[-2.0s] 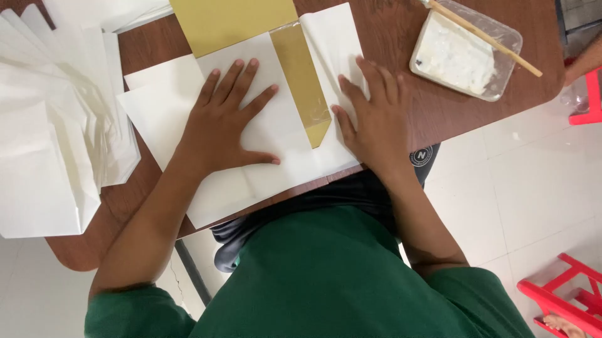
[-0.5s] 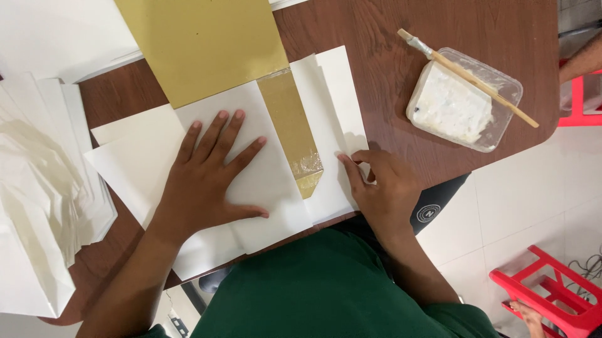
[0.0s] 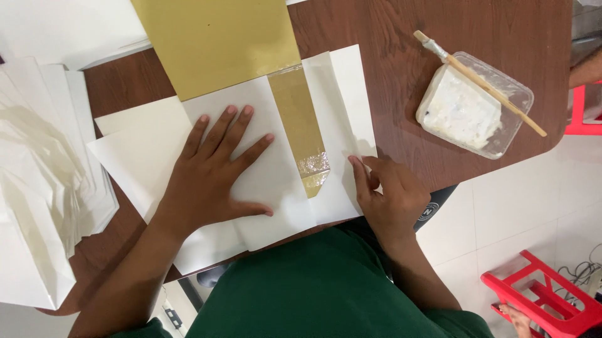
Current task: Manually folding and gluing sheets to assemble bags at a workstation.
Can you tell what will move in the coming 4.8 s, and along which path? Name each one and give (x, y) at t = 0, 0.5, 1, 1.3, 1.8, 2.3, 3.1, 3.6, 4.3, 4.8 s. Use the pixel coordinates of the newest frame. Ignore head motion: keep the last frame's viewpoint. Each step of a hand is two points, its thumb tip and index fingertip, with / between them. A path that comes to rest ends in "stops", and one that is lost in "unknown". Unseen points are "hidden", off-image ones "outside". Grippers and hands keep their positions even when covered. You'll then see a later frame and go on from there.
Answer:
white paper sheet: (287, 155) (286, 156) (291, 155) (292, 154) (289, 155) (287, 156) (286, 155) (284, 156) (277, 163) (278, 163)
left hand: (279, 211)/(272, 133) (286, 209)/(271, 139) (322, 209)/(327, 149) (323, 211)/(325, 152) (325, 210)/(326, 159) (323, 203)/(326, 155) (320, 198)/(323, 155) (276, 184)/(258, 132) (256, 207)/(252, 140) (256, 217)/(253, 142)
right hand: (349, 160)/(365, 163) (354, 157)/(365, 163) (356, 138)/(364, 156) (356, 131)/(364, 151) (356, 135)/(375, 161) (355, 138)/(373, 163) (356, 135)/(381, 162) (358, 142)/(375, 165) (347, 146)/(368, 163) (352, 142)/(371, 166)

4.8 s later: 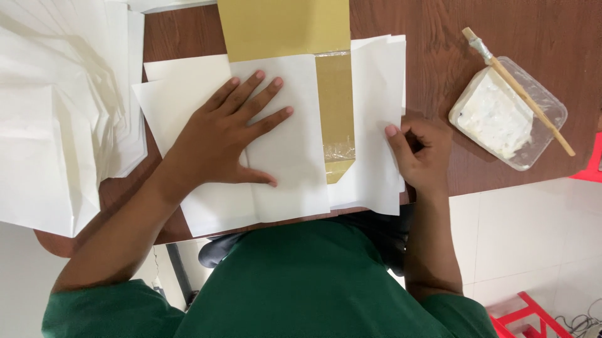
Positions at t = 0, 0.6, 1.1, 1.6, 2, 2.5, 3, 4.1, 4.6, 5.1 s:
white paper sheet: (310, 136) (306, 139) (305, 135) (304, 133) (306, 130) (303, 134) (307, 140) (299, 141) (297, 138) (296, 135)
left hand: (280, 186)/(292, 109) (298, 170)/(313, 99) (306, 150)/(312, 91) (306, 131)/(299, 86) (308, 131)/(305, 82) (305, 135)/(306, 89) (310, 166)/(308, 88) (305, 176)/(313, 90) (296, 183)/(296, 92) (295, 189)/(301, 93)
right hand: (388, 124)/(402, 152) (349, 125)/(365, 141) (337, 122)/(348, 139) (332, 120)/(345, 136) (330, 124)/(341, 138) (351, 155)/(344, 140) (341, 201)/(338, 206) (338, 130)/(335, 99) (331, 122)/(328, 77) (326, 122)/(325, 76)

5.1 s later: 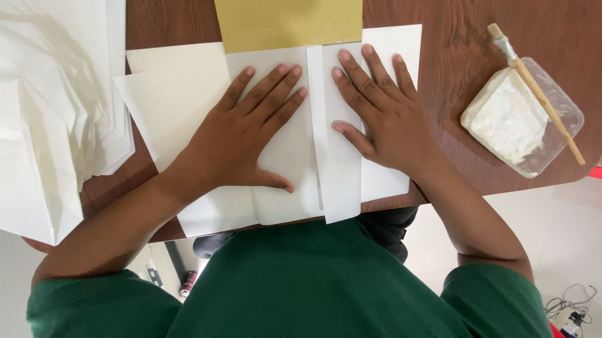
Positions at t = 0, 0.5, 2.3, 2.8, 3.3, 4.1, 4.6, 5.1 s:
right hand: (333, 122)/(334, 70) (333, 124)/(334, 71) (316, 213)/(309, 195) (277, 267)/(250, 241) (333, 122)/(334, 84) (327, 128)/(324, 80) (318, 139)/(321, 81) (301, 219)/(296, 165)

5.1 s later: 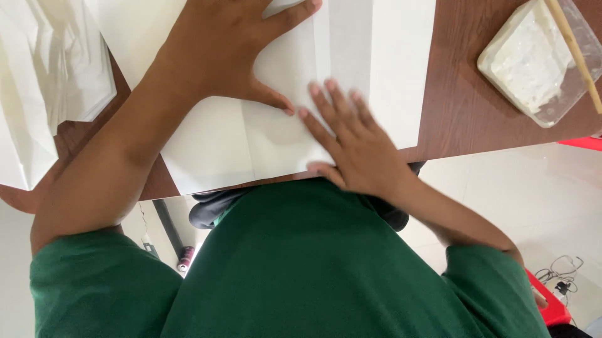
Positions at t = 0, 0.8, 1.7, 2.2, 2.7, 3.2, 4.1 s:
white paper sheet: (306, 80) (303, 79) (315, 73) (321, 76) stops
wooden glue brush: (571, 39) (571, 39) (571, 39) (587, 24) outside outside (577, 215)
clear plastic glue container: (540, 61) (540, 61) (540, 61) (540, 61) (540, 61) (566, 64) (583, 70)
right hand: (305, 171)/(299, 111) (322, 118)/(337, 82) (410, 92)/(455, 57) (583, 21)/outside outside outside (585, 162)/(560, 154)

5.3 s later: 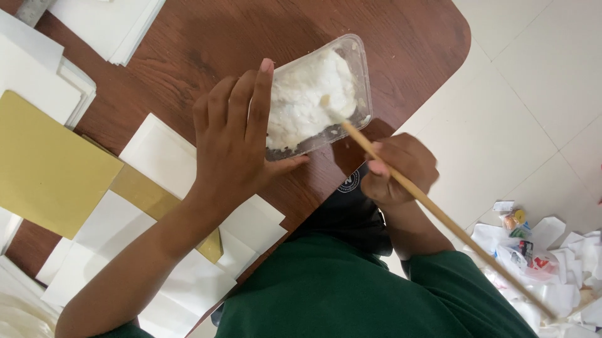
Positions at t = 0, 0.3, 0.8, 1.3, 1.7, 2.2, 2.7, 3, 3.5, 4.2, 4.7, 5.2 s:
wooden glue brush: (437, 211) (446, 123) (381, 147) (89, 200) (121, 199) (174, 301) (86, 202) (97, 200) (172, 284) (103, 206) (152, 255) (126, 247)
clear plastic glue container: (313, 99) (305, 95) (282, 102) stops
left hand: (322, 155)/(265, 69) (321, 161)/(251, 51) (141, 212)/(102, 193) (170, 260)/(103, 215) (161, 260)/(99, 216) (166, 280)/(95, 217) (172, 277)/(93, 218) (173, 278)/(94, 218) (174, 277)/(92, 219) (167, 281)/(85, 218) (175, 276)/(88, 218) (173, 276)/(89, 216)
right hand: (385, 167)/(380, 156) (418, 112)/(401, 122) (425, 154)/(395, 135) (63, 207)/(99, 183) (115, 206)/(130, 190) (150, 274)/(158, 245) (102, 229)/(129, 219) (91, 219)/(126, 209) (132, 262)/(155, 235) (81, 218)/(115, 204) (117, 258)/(152, 230) (117, 260)/(150, 245)

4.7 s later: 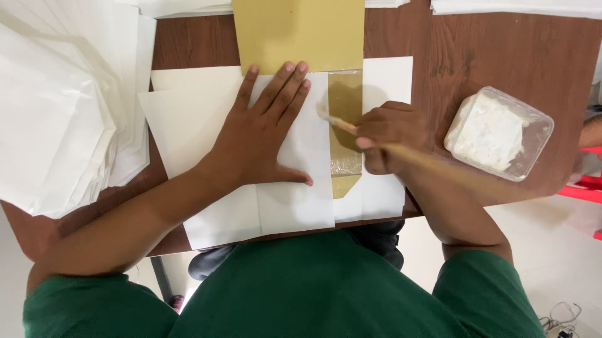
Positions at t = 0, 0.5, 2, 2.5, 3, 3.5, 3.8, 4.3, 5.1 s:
wooden glue brush: (428, 161) (429, 141) (443, 145) (403, 177) (453, 151) (446, 151) (425, 213) (443, 88) (426, 163)
right hand: (359, 137)/(360, 137) (365, 139)/(365, 147) (360, 117)/(362, 123) (347, 130)/(355, 121) (377, 155)/(376, 156) (361, 173)/(366, 173) (347, 173)/(354, 167) (371, 112)/(365, 123) (359, 165)/(369, 174)

